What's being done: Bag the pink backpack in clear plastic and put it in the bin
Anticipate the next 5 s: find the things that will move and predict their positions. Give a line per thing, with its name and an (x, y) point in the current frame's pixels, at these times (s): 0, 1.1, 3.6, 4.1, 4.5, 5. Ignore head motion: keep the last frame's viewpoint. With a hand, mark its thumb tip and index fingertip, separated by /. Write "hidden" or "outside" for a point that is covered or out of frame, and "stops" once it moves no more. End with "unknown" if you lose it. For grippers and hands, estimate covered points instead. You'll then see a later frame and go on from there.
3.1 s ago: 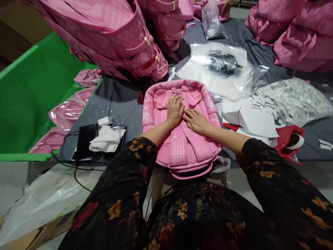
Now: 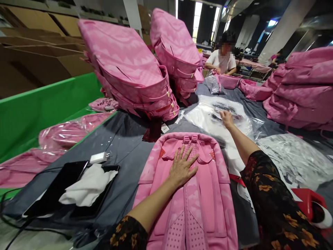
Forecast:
pink backpack: (186, 191) (184, 240) (184, 240) (183, 218) (188, 167) (189, 166)
clear plastic bag: (221, 118) (192, 160) (184, 216) (183, 208) (183, 171) (181, 170)
white paper-wrapped tag: outside outside outside outside outside (217, 241)
left hand: (196, 166)/(198, 154) (178, 177)/(166, 156) outside unknown
right hand: (220, 112)/(221, 116) (198, 136)/(197, 147) outside outside (242, 203)/(242, 200) (228, 230)/(231, 224)

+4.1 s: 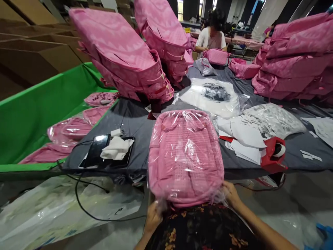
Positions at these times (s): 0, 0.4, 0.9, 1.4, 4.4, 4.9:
pink backpack: (186, 157) (184, 125) stops
clear plastic bag: (186, 158) (182, 133) (181, 134) (181, 134) (187, 134) (187, 136)
white paper-wrapped tag: (225, 190) (225, 190) (212, 173) (211, 178) hidden hidden
right hand: (221, 187)/(223, 193) (226, 149)/(226, 149) (217, 165)/(219, 164) (206, 177)/(206, 166) (237, 162)/(235, 163) (235, 171)/(240, 173)

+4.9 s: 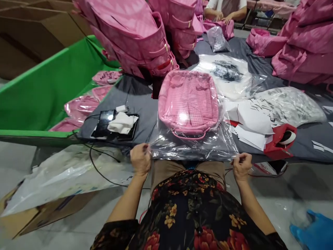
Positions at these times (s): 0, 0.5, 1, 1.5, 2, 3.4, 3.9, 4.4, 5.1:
clear plastic bag: (189, 115) (188, 114) (190, 113) (186, 114) (187, 114) (188, 115) (188, 112) (190, 113) (185, 110)
left hand: (150, 146)/(147, 146) (136, 156)/(138, 156) (154, 144)/(158, 149) (145, 143)/(143, 139) (146, 155)/(148, 153) (139, 132)/(143, 136) (193, 144)/(189, 132) (188, 133)/(185, 137) (189, 133)/(182, 137)
right hand: (235, 153)/(239, 156) (242, 149)/(240, 152) (227, 140)/(230, 144) (228, 141)/(230, 141) (229, 157)/(227, 156) (241, 136)/(233, 140) (240, 133)/(233, 140) (241, 133)/(235, 140) (291, 151)/(288, 157)

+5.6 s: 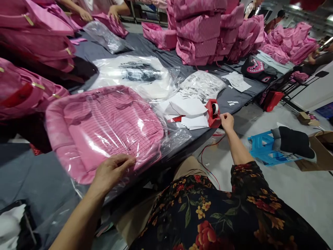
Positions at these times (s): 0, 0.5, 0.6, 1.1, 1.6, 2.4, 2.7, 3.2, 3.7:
pink backpack: (107, 130) (111, 130) (110, 131) (110, 130) (112, 131) (109, 131) (108, 132) (114, 130) (112, 130)
clear plastic bag: (112, 135) (120, 134) (118, 135) (114, 133) (116, 135) (114, 135) (111, 137) (120, 132) (116, 132)
left hand: (138, 158)/(130, 164) (136, 158)/(134, 166) (135, 157)/(133, 165) (135, 157)/(132, 165) (119, 170)/(116, 172) (104, 176)/(101, 183) (104, 176)/(101, 184) (106, 174)/(103, 182) (105, 173)/(99, 182)
right hand: (221, 116)/(222, 118) (189, 119)/(193, 127) (175, 125)/(181, 130) (148, 141)/(149, 133) (147, 159)/(152, 146) (220, 113)/(220, 118) (221, 115)/(222, 119) (173, 126)/(178, 131) (118, 160)/(117, 149)

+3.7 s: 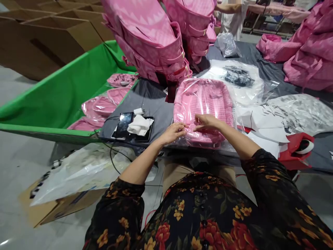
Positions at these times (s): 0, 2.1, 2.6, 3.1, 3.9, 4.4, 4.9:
pink backpack: (203, 111) (73, 97) stops
clear plastic bag: (203, 114) (73, 97) stops
pink shark-print backpack: (160, 41) (160, 41) outside (194, 115) (200, 119) hidden hidden
left hand: (187, 133)/(182, 136) (176, 134)/(179, 134) (179, 138)/(179, 132) (178, 133)/(172, 128) (191, 147)/(198, 143) unknown
right hand: (194, 131)/(197, 124) (178, 70)/(180, 71) (179, 36)/(184, 37) (216, 150)/(218, 149) (284, 126)/(283, 125) (279, 122)/(277, 123) (296, 112)/(300, 122)

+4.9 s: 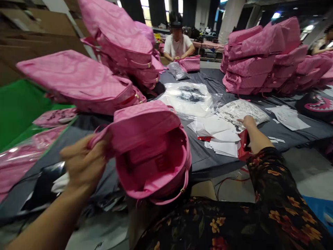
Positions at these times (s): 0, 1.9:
right hand: (235, 114)/(240, 121) (135, 163)/(143, 163)

